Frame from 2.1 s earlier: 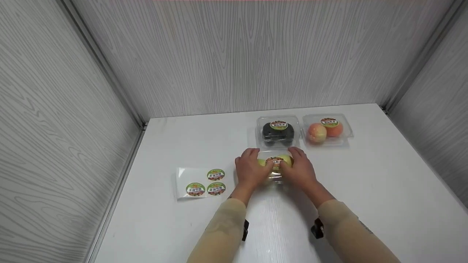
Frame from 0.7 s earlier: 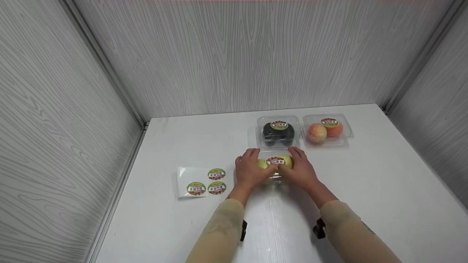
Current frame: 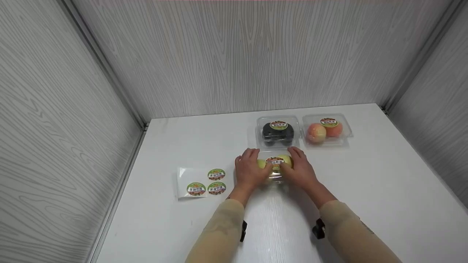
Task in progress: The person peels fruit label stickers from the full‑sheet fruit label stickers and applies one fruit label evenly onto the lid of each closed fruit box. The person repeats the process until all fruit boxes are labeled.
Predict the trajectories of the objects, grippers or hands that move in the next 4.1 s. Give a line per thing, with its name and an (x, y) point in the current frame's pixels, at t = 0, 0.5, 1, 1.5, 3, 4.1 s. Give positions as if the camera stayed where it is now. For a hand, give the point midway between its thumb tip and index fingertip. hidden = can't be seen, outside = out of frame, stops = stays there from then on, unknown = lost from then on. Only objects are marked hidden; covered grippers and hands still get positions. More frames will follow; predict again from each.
clear plastic box of yellow pears: (275, 166) (275, 167) (275, 167) (275, 167) (238, 161) (226, 147)
white sheet of fruit label stickers: (203, 183) (203, 183) (203, 183) (203, 183) (193, 183) (191, 172)
left hand: (262, 152) (263, 157) (258, 168) (258, 169) (221, 162) (210, 147)
right hand: (282, 152) (284, 157) (289, 167) (289, 168) (252, 160) (239, 144)

